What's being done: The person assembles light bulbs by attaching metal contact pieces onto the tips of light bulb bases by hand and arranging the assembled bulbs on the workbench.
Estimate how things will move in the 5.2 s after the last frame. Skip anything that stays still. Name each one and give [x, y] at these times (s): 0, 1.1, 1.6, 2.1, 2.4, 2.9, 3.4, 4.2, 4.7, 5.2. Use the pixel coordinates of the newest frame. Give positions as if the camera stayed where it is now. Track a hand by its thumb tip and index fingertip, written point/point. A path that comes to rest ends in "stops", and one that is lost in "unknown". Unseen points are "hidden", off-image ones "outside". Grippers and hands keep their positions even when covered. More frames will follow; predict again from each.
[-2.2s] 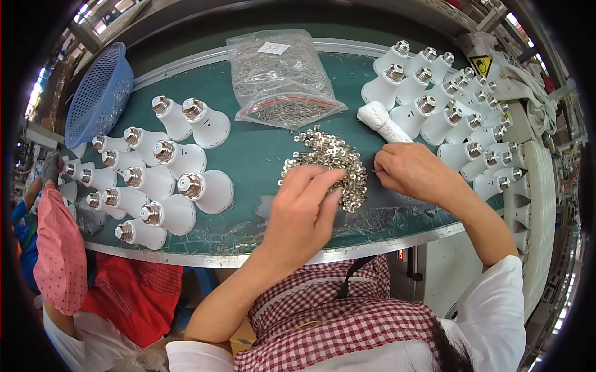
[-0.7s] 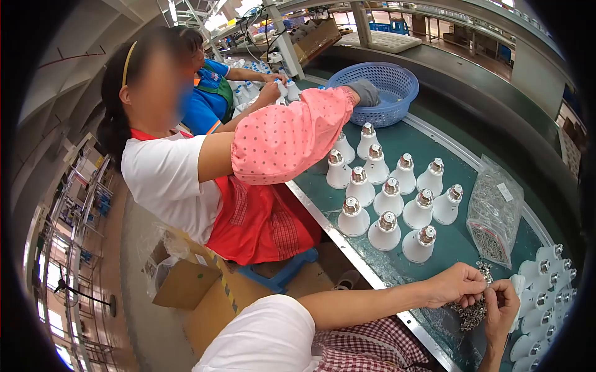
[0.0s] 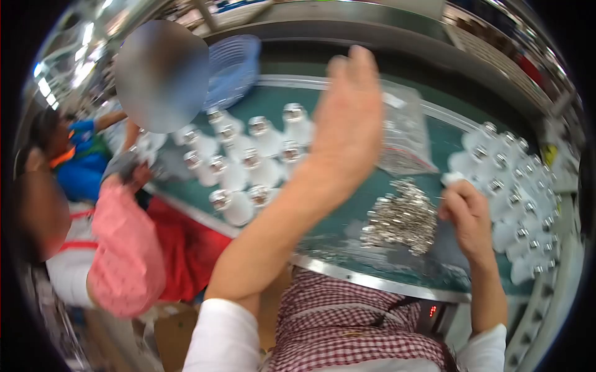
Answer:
white light bulb with metal base: [310, 194] [310, 194] [310, 194] [310, 194] [310, 194] [310, 194] [312, 195] [315, 195] [320, 196] [323, 196]
left hand: [388, 118]/[385, 107] [373, 201]/[376, 196] [376, 211]/[378, 199] [372, 211]/[378, 199] [369, 212]/[374, 200] [310, 212]/[297, 190] [310, 199]/[295, 173] [294, 174]/[315, 171] [306, 172]/[321, 175] [304, 177]/[319, 174]
right hand: [447, 193]/[444, 203] [391, 203]/[393, 200] [389, 207]/[387, 212] [387, 204]/[388, 208] [385, 205]/[387, 207] [330, 181]/[335, 182] [312, 176]/[319, 177] [331, 175]/[336, 172] [442, 204]/[443, 202] [333, 179]/[330, 171]

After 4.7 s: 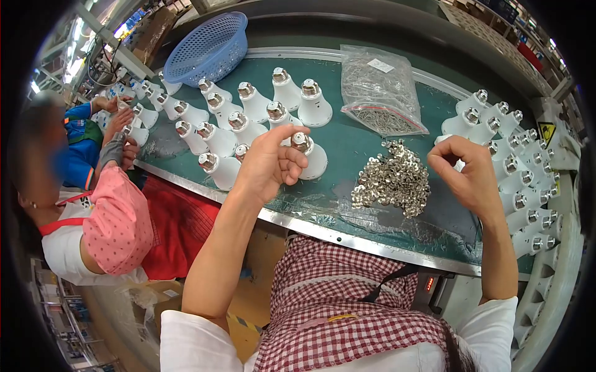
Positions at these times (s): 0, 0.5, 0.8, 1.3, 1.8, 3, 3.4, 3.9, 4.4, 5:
tapping tool with white-wrapped handle: [451, 153] [451, 153] [451, 153] [451, 153] [451, 153] [451, 153] [451, 153] [451, 153] [458, 164] [453, 138]
left hand: [291, 127]/[308, 131] [289, 132]/[306, 131] [292, 135]/[305, 132] [281, 131]/[295, 131] [286, 135]/[302, 142] [290, 123]/[308, 125] [302, 125]/[310, 133] [298, 132]/[304, 135] [367, 192]/[362, 180] [369, 185]/[366, 176]
right hand: [434, 159]/[435, 158] [317, 130]/[315, 125] [305, 129]/[307, 128] [303, 127]/[309, 129] [303, 133]/[308, 132] [317, 111]/[327, 110] [374, 122]/[380, 124] [466, 161]/[468, 161] [469, 191]/[476, 170] [467, 166]/[470, 148]

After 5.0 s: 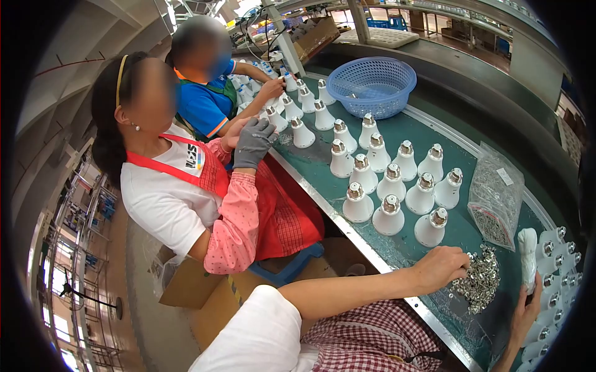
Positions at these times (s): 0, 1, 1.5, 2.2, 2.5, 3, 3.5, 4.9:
white light bulb with metal base: [431, 228] [431, 228] [431, 228] [438, 235] [441, 233] [438, 236] [508, 305] hidden
white light bulb with metal base: [449, 190] [449, 190] [449, 190] [449, 190] [449, 190] [449, 190] [449, 190] [453, 223]
tapping tool with white-wrapped handle: [528, 261] [520, 258] [517, 260] [498, 247] [486, 226] [473, 227] [534, 307] hidden
left hand: [462, 273]/[464, 266] [440, 209]/[444, 202] [448, 215]/[447, 212] [450, 215]/[450, 216] [451, 235]/[447, 218] [442, 239]/[440, 219] [508, 315]/[519, 292] [456, 227]/[456, 186]
right hand: [526, 288]/[535, 275] [517, 285]/[529, 268] [515, 288]/[527, 272] [504, 279]/[504, 259] [493, 267]/[502, 235] [482, 266]/[486, 238] [518, 344]/[535, 323] [491, 231]/[492, 223]

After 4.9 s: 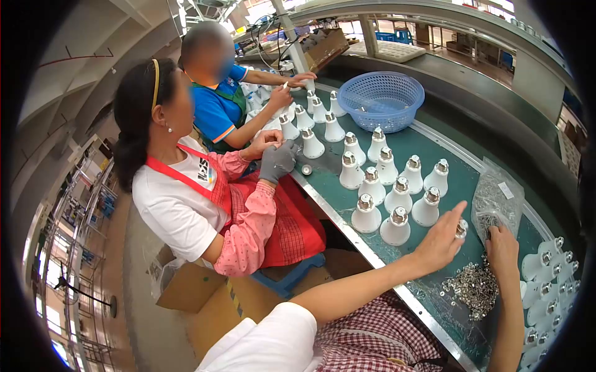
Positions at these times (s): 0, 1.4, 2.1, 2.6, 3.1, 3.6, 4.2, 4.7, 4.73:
left hand: [460, 238]/[460, 200] [464, 301]/[476, 285] [479, 264]/[482, 268] [481, 279]/[479, 283] [476, 284]/[474, 282] [497, 286]/[494, 279] [485, 283]/[483, 280] [481, 284]/[481, 282] [480, 283]/[480, 281]
right hand: [492, 242]/[493, 235] [490, 255]/[492, 254] [484, 267]/[488, 264] [486, 284]/[489, 283] [506, 278]/[503, 285] [509, 278]/[503, 285] [493, 283]/[493, 285] [489, 288]/[495, 286] [489, 288]/[495, 286]

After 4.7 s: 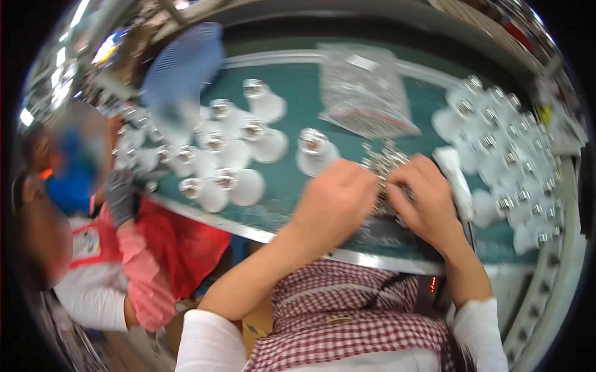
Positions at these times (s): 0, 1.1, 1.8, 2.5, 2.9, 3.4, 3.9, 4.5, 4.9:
tapping tool with white-wrapped handle: [455, 182] [455, 182] [455, 182] [455, 182] [455, 182] [455, 182] [455, 179] [455, 176] [442, 177]
left hand: [372, 190]/[369, 189] [369, 188]/[370, 178] [368, 182]/[370, 172] [311, 169]/[296, 146] [316, 150]/[301, 122] [296, 137]/[306, 122] [307, 124]/[319, 126] [347, 199]/[345, 180] [357, 191]/[353, 185]
right hand: [392, 187]/[398, 182] [379, 181]/[379, 191] [377, 174]/[372, 184] [317, 123]/[337, 130] [315, 124]/[337, 129] [316, 122]/[334, 119] [428, 169]/[432, 172] [459, 210]/[471, 186] [459, 202]/[464, 172]

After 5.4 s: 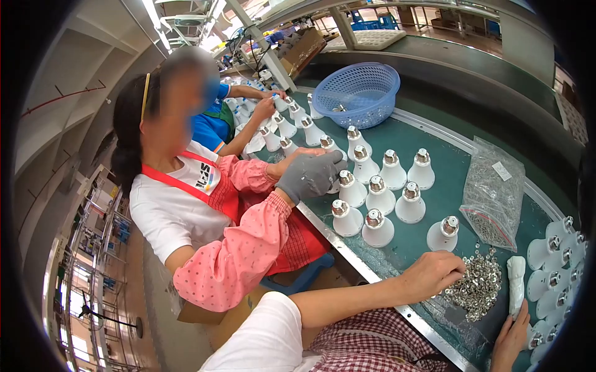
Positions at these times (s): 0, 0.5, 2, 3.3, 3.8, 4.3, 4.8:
white light bulb with metal base: [443, 234] [443, 234] [443, 234] [447, 235] [487, 227] [547, 223] [547, 236]
tapping tool with white-wrapped handle: [516, 286] [517, 268] [517, 264] [480, 213] [513, 283] [519, 318] [523, 301]
left hand: [458, 276]/[460, 269] [450, 256]/[456, 250] [454, 211]/[453, 210] [451, 240]/[445, 218] [487, 234]/[488, 207] [550, 223]/[548, 203] [441, 269]/[441, 264]
right hand: [510, 315]/[524, 302] [521, 301]/[531, 283] [513, 296]/[525, 280] [491, 266]/[494, 237] [511, 321]/[526, 299] [503, 355]/[520, 337] [493, 322]/[507, 305]

